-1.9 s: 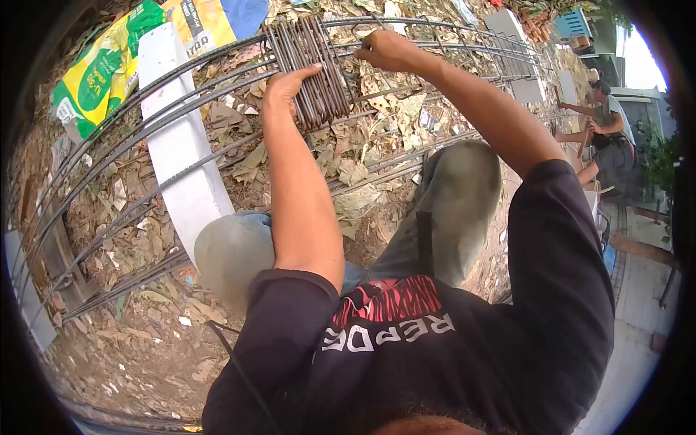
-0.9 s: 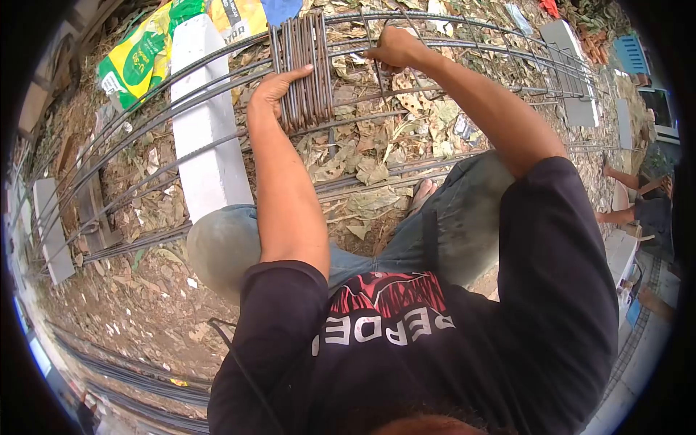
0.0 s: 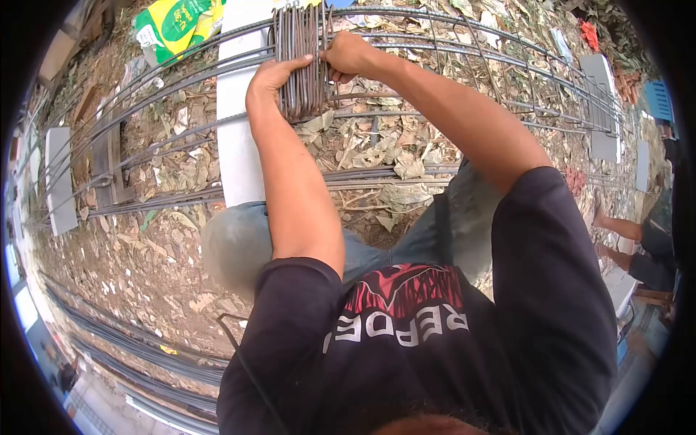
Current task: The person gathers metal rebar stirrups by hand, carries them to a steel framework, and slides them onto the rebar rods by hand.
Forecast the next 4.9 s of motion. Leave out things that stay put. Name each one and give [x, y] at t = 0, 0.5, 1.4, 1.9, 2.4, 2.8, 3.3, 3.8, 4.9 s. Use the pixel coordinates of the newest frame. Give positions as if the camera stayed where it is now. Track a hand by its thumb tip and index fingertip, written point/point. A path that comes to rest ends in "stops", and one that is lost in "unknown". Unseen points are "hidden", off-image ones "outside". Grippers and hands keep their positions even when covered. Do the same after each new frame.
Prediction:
bundle of rebar stirrups: [301, 61] [303, 64] [300, 58] [300, 54] [300, 54] [300, 54] [273, 50] [280, 67] [276, 58]
single rebar stirrup: [328, 59] [363, 52] [359, 21] [359, 21] [359, 21] hidden hidden hidden hidden
left hand: [312, 58]/[307, 63] [315, 58]/[308, 64] [308, 60]/[295, 77] [85, 238]/[106, 236] [95, 188]/[110, 194] [109, 159]/[122, 167] [169, 123]/[182, 123] [195, 165]/[205, 166] [113, 112]/[136, 72]
right hand: [322, 54]/[331, 65] [358, 49]/[375, 59] [317, 67]/[324, 74] [474, 179]/[470, 182] [402, 105]/[403, 117] [308, 50]/[337, 57] [267, 65]/[288, 69] [311, 64]/[318, 68] [254, 74]/[298, 66]

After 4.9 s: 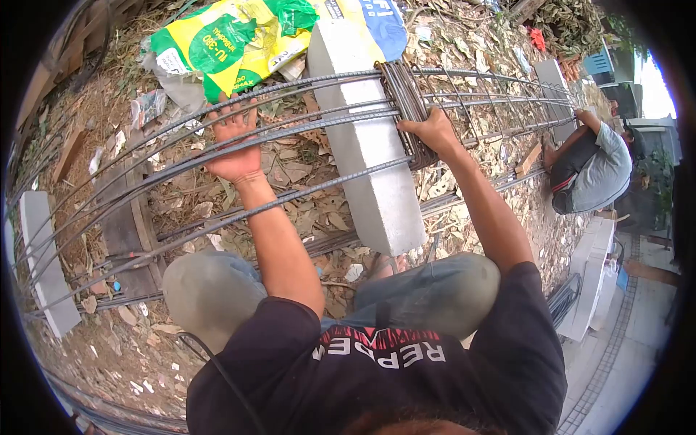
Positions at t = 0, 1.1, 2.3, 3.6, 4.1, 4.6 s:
bundle of rebar stirrups: [408, 111] [417, 102] [297, 143] [293, 141] [219, 169] [215, 172]
single rebar stirrup: hidden hidden hidden hidden [230, 169] [298, 144]
left hand: [188, 153]/[214, 100] [166, 155]/[202, 83] [184, 155]/[212, 102] [182, 178]/[197, 133] [157, 195]/[175, 155] [164, 200]/[173, 169]
right hand: [401, 125]/[425, 121] [427, 117]/[445, 109] [325, 144]/[341, 137] [299, 152]/[314, 157] [232, 178]/[243, 178] [290, 147]/[299, 154]

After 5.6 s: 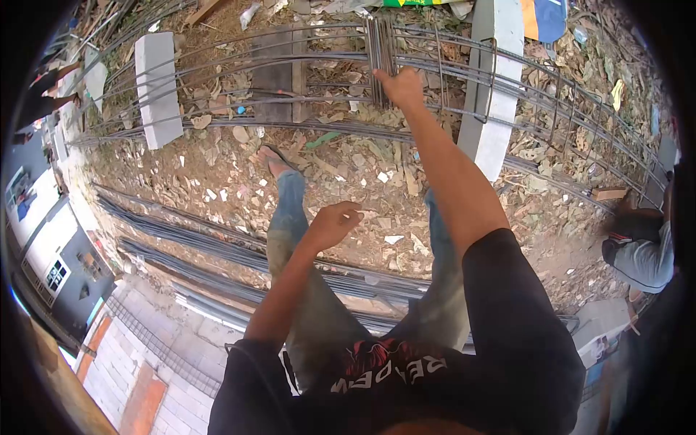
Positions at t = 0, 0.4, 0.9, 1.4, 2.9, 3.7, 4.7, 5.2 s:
bundle of rebar stirrups: [382, 60] [347, 58] [276, 73] [276, 73] [289, 66] [294, 67] [289, 61] [289, 58]
left hand: [362, 219]/[361, 209] [319, 199]/[323, 194] [307, 195]/[314, 191] [326, 197]/[334, 194] [264, 162]/[276, 158] [198, 123]/[209, 116] [261, 74]/[271, 72] [285, 68]/[292, 68]
right hand: [377, 75]/[402, 79] [332, 74]/[343, 72] [301, 70]/[307, 77] [364, 63]/[366, 66] [267, 66]/[293, 68] [297, 107]/[308, 93] [294, 107]/[300, 99] [381, 115]/[389, 112]

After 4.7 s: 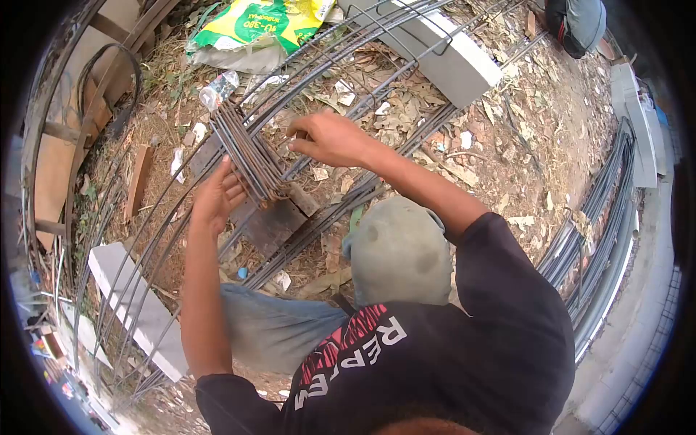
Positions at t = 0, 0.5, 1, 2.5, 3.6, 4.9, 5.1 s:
bundle of rebar stirrups: [249, 154] [246, 154] [241, 159] [229, 173] [223, 181] stops
single rebar stirrup: hidden hidden hidden [233, 171] [283, 119] [337, 80] [337, 80]
left hand: [226, 159]/[238, 166] [250, 141]/[258, 143] [244, 148]/[251, 149] [226, 171]/[230, 175] [220, 179]/[224, 181] [214, 180]/[219, 183] [214, 181]/[220, 184]
right hand: [297, 149]/[295, 141] [388, 91]/[389, 86] [372, 110]/[374, 110] [234, 188]/[242, 189] [278, 124]/[287, 123] [231, 192]/[242, 188] [241, 184]/[250, 181]

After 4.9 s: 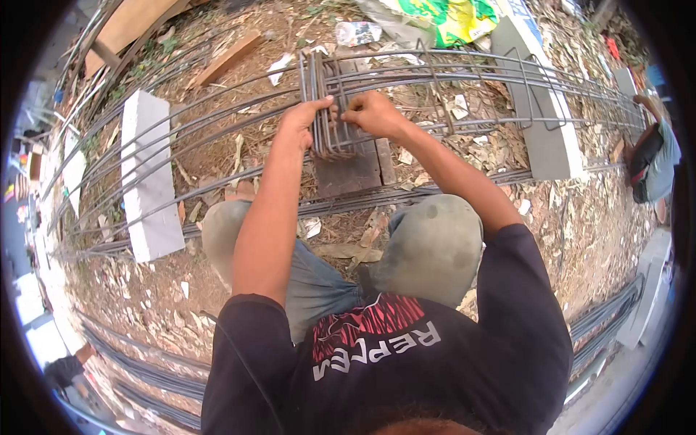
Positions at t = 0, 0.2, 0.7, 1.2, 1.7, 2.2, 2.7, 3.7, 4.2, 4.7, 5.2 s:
bundle of rebar stirrups: [320, 105] [318, 104] [297, 105] [294, 110] [297, 109] [300, 110] [300, 108] [299, 108] [300, 109] [306, 104] [306, 104]
single rebar stirrup: [343, 105] [353, 101] [420, 89] [424, 87] [422, 99] [438, 100] [436, 101] [432, 101] stops
single rebar stirrup: hidden hidden [366, 93] [360, 108] stops
left hand: [331, 97]/[332, 104] [330, 98]/[331, 105] [309, 97]/[310, 103] [305, 104]/[302, 108] [310, 105]/[307, 110] [311, 106]/[308, 110] [309, 105]/[307, 111] [311, 104]/[308, 110] stops
right hand: [344, 118]/[352, 121] [357, 117]/[364, 121] [373, 109]/[378, 110] [438, 85]/[440, 85] [426, 140]/[431, 143] [445, 135]/[441, 139] [442, 138]/[440, 136] [436, 154]/[433, 147] [434, 156]/[431, 151] [433, 159]/[430, 153] [430, 160]/[426, 155]

